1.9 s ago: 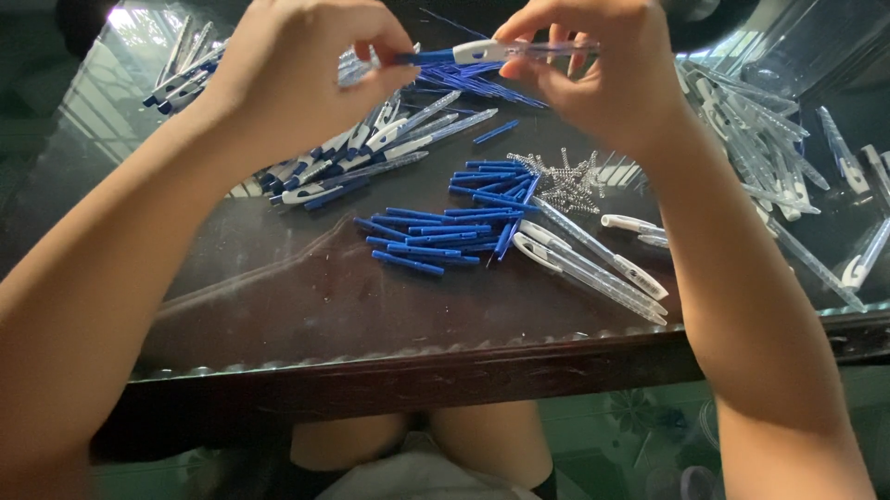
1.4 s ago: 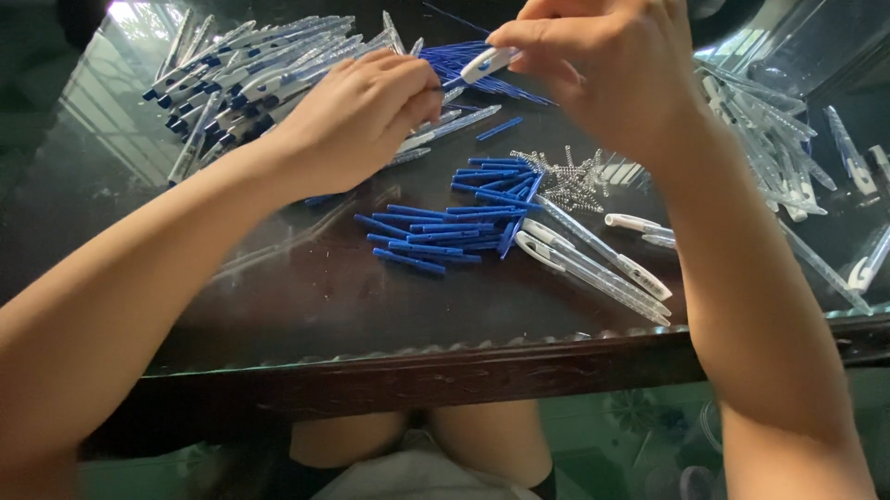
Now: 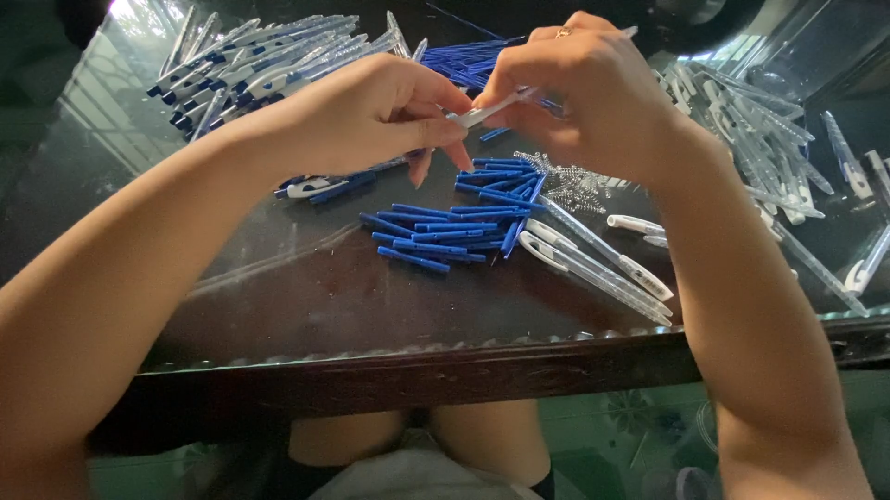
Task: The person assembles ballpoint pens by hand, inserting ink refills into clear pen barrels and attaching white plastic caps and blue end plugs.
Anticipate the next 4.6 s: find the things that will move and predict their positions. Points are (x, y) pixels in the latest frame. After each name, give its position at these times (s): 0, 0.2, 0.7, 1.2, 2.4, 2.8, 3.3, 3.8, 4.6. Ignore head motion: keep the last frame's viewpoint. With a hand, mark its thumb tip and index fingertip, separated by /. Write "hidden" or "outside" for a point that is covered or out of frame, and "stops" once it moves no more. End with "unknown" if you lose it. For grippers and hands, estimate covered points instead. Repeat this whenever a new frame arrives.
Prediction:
clear pen barrel with white clip: (521, 94) (514, 94) (497, 83) (501, 79) (586, 60) (524, 72) (517, 63) (518, 74) hidden
blue end plug: hidden hidden hidden hidden (417, 84) (421, 82) (437, 78) (438, 79) hidden
left hand: (464, 132)/(486, 141) (461, 113)/(453, 128) (460, 88)/(436, 116) (462, 91)/(434, 95) (441, 101)/(429, 75) (455, 92)/(439, 80) (443, 91)/(477, 48) (443, 88)/(409, 85) (232, 88)/(273, 105)
right hand: (492, 123)/(489, 110) (496, 105)/(476, 98) (499, 83)/(471, 72) (487, 88)/(471, 69) (562, 68)/(485, 66) (513, 86)/(478, 52) (499, 71)/(483, 38) (489, 87)/(479, 34) (660, 88)/(682, 78)

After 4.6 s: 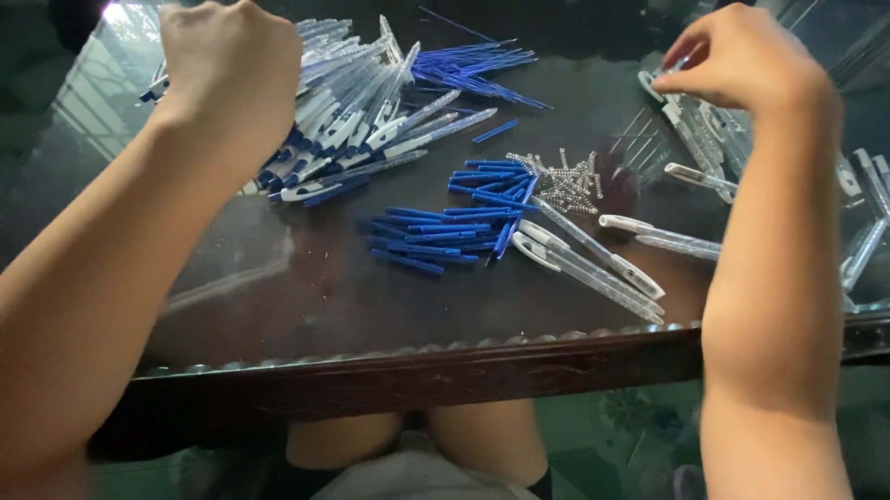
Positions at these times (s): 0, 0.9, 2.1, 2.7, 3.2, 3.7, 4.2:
clear pen barrel with white clip: (670, 100) (622, 10) (553, 80) (566, 77) (538, 83) (525, 90) (587, 47)
left hand: (226, 91)/(268, 107) (411, 119)/(370, 111) (437, 124)/(403, 125) (505, 114)/(491, 116) (476, 45)/(483, 34) (480, 74)/(486, 64) (446, 103)/(453, 59)
right hand: (652, 87)/(674, 77) (603, 25)/(617, 16) (529, 119)/(524, 108) (529, 110)/(475, 22) (499, 96)/(491, 130) (488, 104)/(438, 55) (524, 40)/(573, 93)

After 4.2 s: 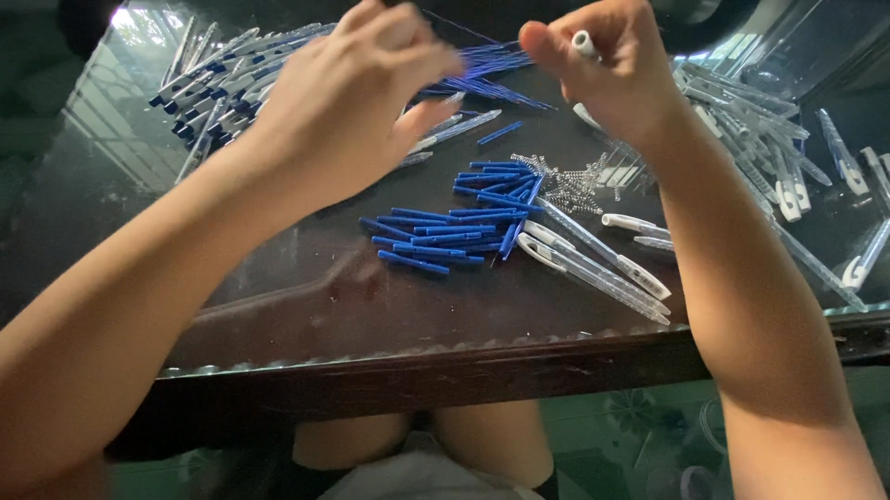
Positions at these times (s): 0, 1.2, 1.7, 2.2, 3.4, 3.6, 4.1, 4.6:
clear pen barrel with white clip: (590, 50) (624, 41) (640, 14) (598, 57) (569, 81) (569, 88) (592, 69) (584, 75)
blue end plug: (499, 132) (499, 132) (463, 116) (426, 99) (454, 106) (467, 108) (451, 78) (450, 78)
thin blue ink refill: hidden (540, 39) (548, 21) (490, 91) (487, 100) (493, 102) (503, 72) (496, 73)
left hand: (450, 107)/(456, 64) (486, 136)/(483, 115) (487, 117)/(519, 90) (434, 110)/(439, 89) (437, 112)/(462, 84) (437, 115)/(459, 102) (421, 88)/(444, 78) (420, 87)/(440, 75)
right hand: (527, 44)/(576, 96) (591, 60)/(573, 64) (599, 37)/(589, 41) (557, 87)/(540, 89) (522, 102)/(509, 100) (515, 115)/(502, 104) (555, 89)/(513, 68) (560, 101)/(505, 73)

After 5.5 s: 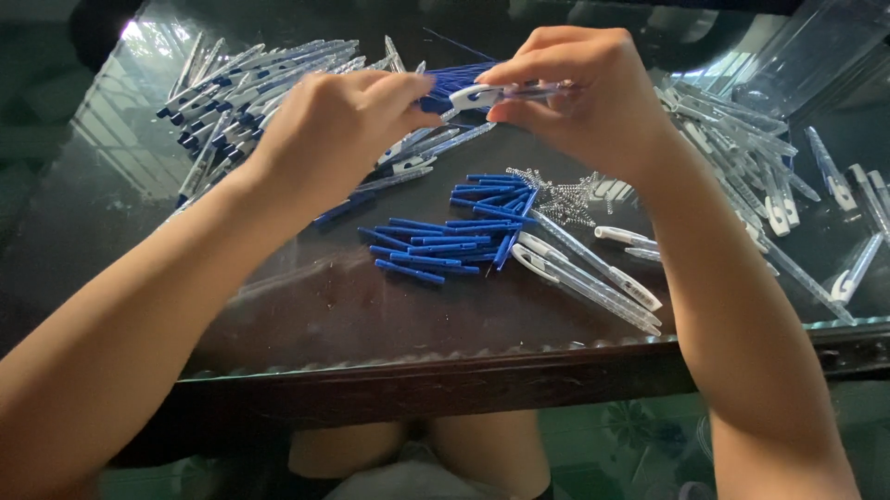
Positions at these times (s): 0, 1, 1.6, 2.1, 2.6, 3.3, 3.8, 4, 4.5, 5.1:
clear pen barrel with white clip: (517, 93) (394, 58) hidden hidden hidden hidden hidden hidden hidden hidden
clear pen barrel with white clip: (619, 147) (619, 147) (586, 95) (617, 151) (603, 91) (548, 112) (518, 127) (508, 132) (509, 131) (521, 88)
small metal spring: hidden hidden hidden hidden hidden (493, 126) (480, 131) (476, 133) (475, 135) hidden
left hand: (427, 125)/(425, 83) (323, 87)/(335, 78) (361, 100)/(330, 87) (425, 129)/(398, 119) (481, 159)/(455, 150) (471, 132)/(467, 139) (474, 151)/(460, 160) (462, 141)/(451, 163) (459, 142)/(445, 161) (476, 117)/(442, 135)
right hand: (488, 118)/(481, 87) (545, 90)/(545, 44) (577, 102)/(567, 106) (605, 198)/(612, 183) (571, 129)/(556, 123) (510, 144)/(471, 99) (477, 154)/(466, 139) (490, 157)/(464, 113) (497, 150)/(468, 125) (508, 101)/(470, 59)

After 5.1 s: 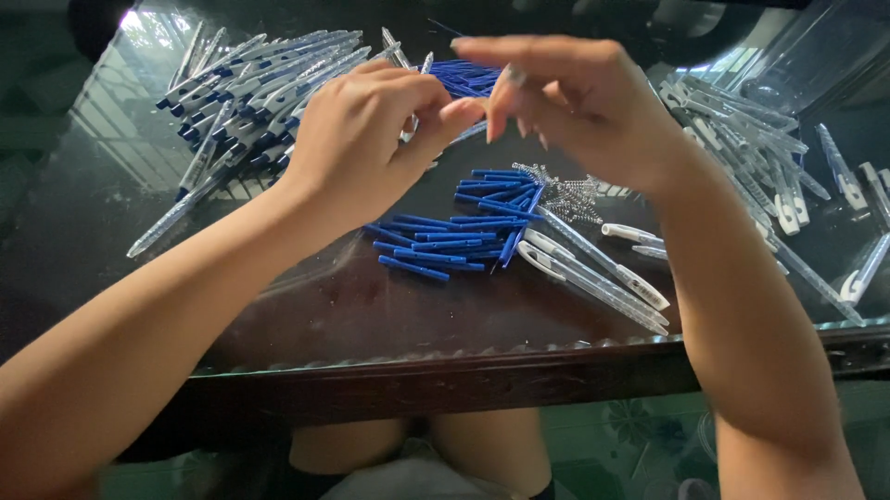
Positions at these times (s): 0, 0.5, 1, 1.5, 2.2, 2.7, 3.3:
clear pen barrel with white clip: (520, 83) (558, 86) (578, 81) (627, 82) (615, 96) (598, 85) (577, 95)
thin blue ink refill: hidden hidden (522, 94) (535, 110) (521, 136) (505, 129) (510, 101)
blue end plug: hidden hidden hidden (455, 154) (459, 147) (462, 144) (460, 111)
left hand: (475, 113)/(440, 131) (426, 154)/(418, 153) (435, 225)/(429, 209) (435, 160)/(453, 136) (437, 154)/(470, 135) (446, 149)/(480, 134) (447, 116)/(467, 116)
right hand: (508, 96)/(469, 53) (521, 100)/(531, 89) (546, 103)/(557, 99) (596, 111)/(578, 117) (587, 127)/(566, 128) (563, 115)/(541, 119) (575, 117)/(510, 102)

